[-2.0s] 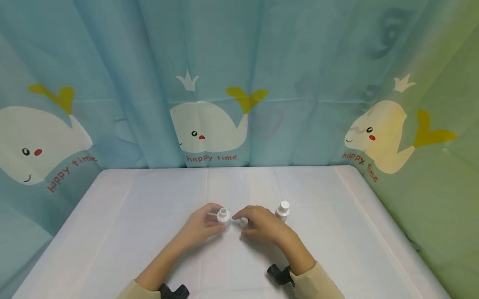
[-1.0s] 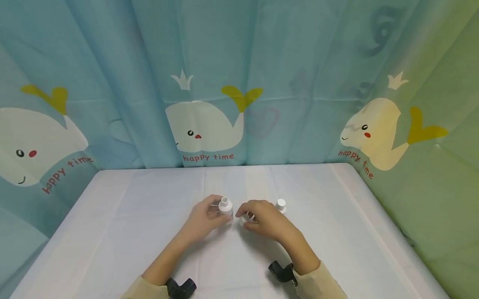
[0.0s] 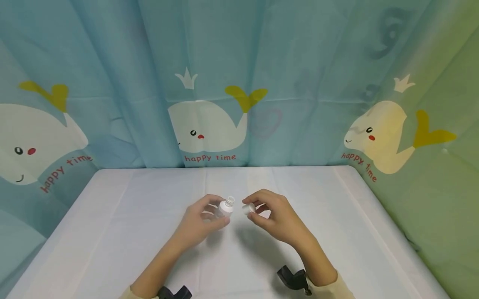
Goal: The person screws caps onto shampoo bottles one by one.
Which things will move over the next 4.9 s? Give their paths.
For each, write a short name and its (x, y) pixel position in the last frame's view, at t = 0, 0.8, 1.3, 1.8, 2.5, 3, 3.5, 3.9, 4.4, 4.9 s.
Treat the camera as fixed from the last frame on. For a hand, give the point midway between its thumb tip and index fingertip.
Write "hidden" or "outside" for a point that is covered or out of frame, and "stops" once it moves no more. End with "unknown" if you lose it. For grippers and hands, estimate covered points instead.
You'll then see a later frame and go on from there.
small clear bottle with white collar: (224, 210) (225, 216) (226, 221) stops
left hand: (227, 211) (232, 218) (235, 221) stops

